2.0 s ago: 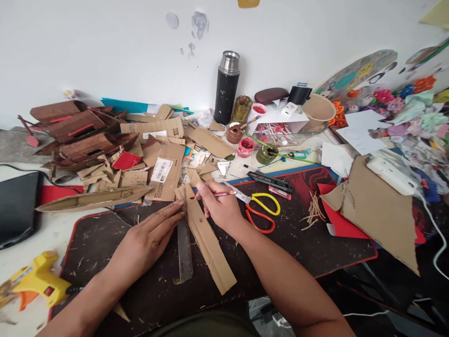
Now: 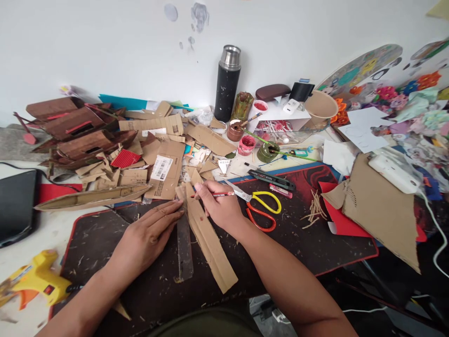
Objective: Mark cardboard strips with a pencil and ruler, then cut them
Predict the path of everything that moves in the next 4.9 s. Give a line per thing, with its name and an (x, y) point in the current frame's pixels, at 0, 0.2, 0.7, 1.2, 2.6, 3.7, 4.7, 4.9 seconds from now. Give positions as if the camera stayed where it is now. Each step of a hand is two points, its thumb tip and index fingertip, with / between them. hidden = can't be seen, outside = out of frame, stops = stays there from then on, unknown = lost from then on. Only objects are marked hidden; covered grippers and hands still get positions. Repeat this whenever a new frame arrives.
clear plastic ruler: (184, 242) (184, 241) (184, 241) (184, 241) (184, 242) (184, 242) (210, 228) (204, 223)
red pencil: (215, 195) (214, 195) (213, 196) (211, 198) (211, 202) (211, 201) (226, 189) (224, 191)
left hand: (176, 222)/(186, 214) (176, 222)/(186, 214) (176, 222)/(186, 214) (176, 222)/(185, 214) (175, 222)/(186, 214) (175, 222)/(187, 214) (184, 223)/(197, 213) (184, 223)/(197, 213)
right hand: (195, 183)/(198, 201) (194, 184)/(198, 202) (193, 186)/(199, 202) (191, 188)/(197, 204) (188, 192)/(195, 211) (185, 193)/(193, 214) (206, 175)/(203, 194) (203, 177)/(201, 195)

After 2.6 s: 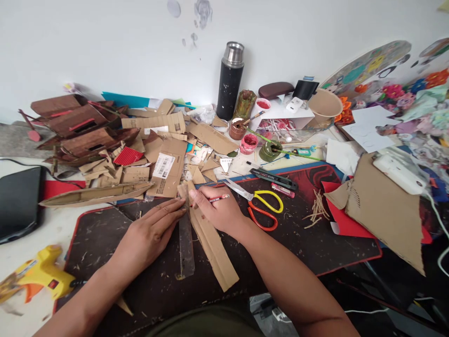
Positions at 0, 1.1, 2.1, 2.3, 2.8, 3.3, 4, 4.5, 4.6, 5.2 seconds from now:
clear plastic ruler: (186, 240) (185, 239) (212, 226) (205, 221) stops
red pencil: (213, 200) (213, 199) (228, 188) (226, 189) (221, 193) stops
left hand: (177, 220)/(188, 212) (176, 220)/(189, 212) (186, 221)/(199, 211) (185, 221)/(198, 211) (186, 221)/(199, 211) (185, 223)/(199, 211) (185, 223)/(197, 212) (183, 224)/(198, 213) (184, 223)/(198, 212) (185, 221)/(200, 211)
right hand: (190, 190)/(196, 209) (187, 191)/(195, 212) (208, 173)/(204, 192) (205, 175)/(203, 194) (199, 181)/(199, 198) (198, 181)/(200, 201) stops

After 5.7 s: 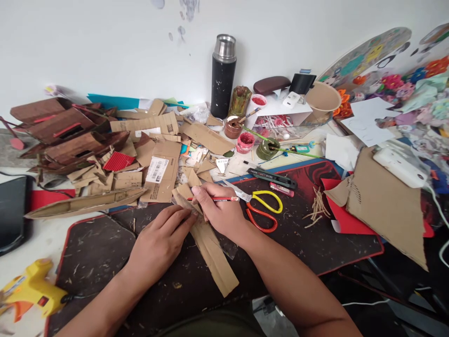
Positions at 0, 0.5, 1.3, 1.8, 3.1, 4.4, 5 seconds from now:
clear plastic ruler: (205, 224) (205, 223) (205, 223) (205, 222) (205, 223) (205, 224) (186, 226)
left hand: (183, 226)/(196, 215) (184, 225)/(195, 215) (185, 224)/(197, 214) (184, 225)/(197, 214) (184, 224)/(199, 213) (186, 223)/(197, 213) (170, 232)/(179, 225)
right hand: (192, 185)/(196, 207) (192, 188)/(197, 207) (191, 188)/(200, 207) (190, 189)/(199, 207) (183, 196)/(195, 211) (192, 194)/(212, 213) (198, 182)/(204, 198)

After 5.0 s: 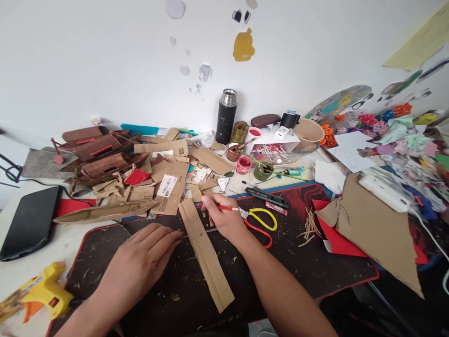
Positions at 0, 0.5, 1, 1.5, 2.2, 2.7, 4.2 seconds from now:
long cardboard strip: (205, 255) (205, 255) (206, 253) (209, 250) (140, 206) hidden (132, 258)
clear plastic ruler: (189, 235) (191, 270) (176, 260) stops
red pencil: (222, 208) (221, 207) (215, 209) (210, 210) (206, 215) (192, 218) (186, 222)
left hand: (175, 240)/(183, 236) (172, 263)/(176, 269) (188, 247)/(195, 239) (195, 236)/(200, 222) (116, 200)/(127, 187) unknown
right hand: (202, 197)/(206, 212) (202, 195)/(203, 209) (199, 200)/(202, 213) (197, 203)/(197, 209) (194, 207)/(193, 209) (194, 212)/(184, 205) (255, 229)/(253, 218)

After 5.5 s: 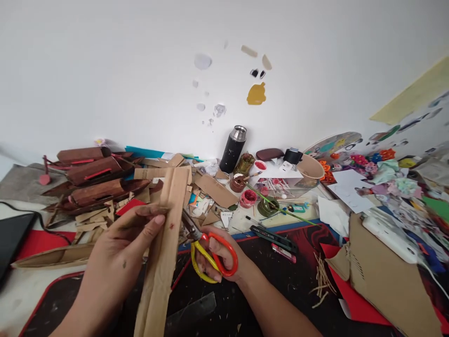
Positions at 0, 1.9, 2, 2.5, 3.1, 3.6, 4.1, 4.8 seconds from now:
long cardboard strip: (165, 251) hidden (166, 270) (154, 277) (133, 247) (146, 250) (140, 219) (144, 226)
scissors with yellow and orange handles: (206, 246) (209, 255) (201, 272) (193, 289) (198, 269) (205, 255) (212, 243) (207, 270)
right hand: (211, 240)/(193, 240) (210, 246)/(193, 258) (203, 255)/(190, 268) (192, 269)/(177, 282) (211, 253)/(183, 257) (214, 224)/(185, 233) (221, 227)/(193, 229) (207, 258)/(180, 250)

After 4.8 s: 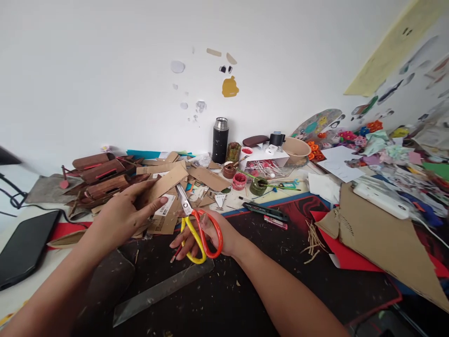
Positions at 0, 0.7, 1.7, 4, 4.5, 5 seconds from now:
long cardboard strip: (144, 203) (128, 201) (127, 214) (120, 217) (121, 218) (116, 218)
left hand: (166, 195)/(156, 181) (158, 193)/(150, 178) (160, 201)/(158, 181) (156, 202)/(157, 184) stops
right hand: (194, 214)/(176, 219) (184, 217)/(178, 223) (177, 224)/(181, 226) unknown

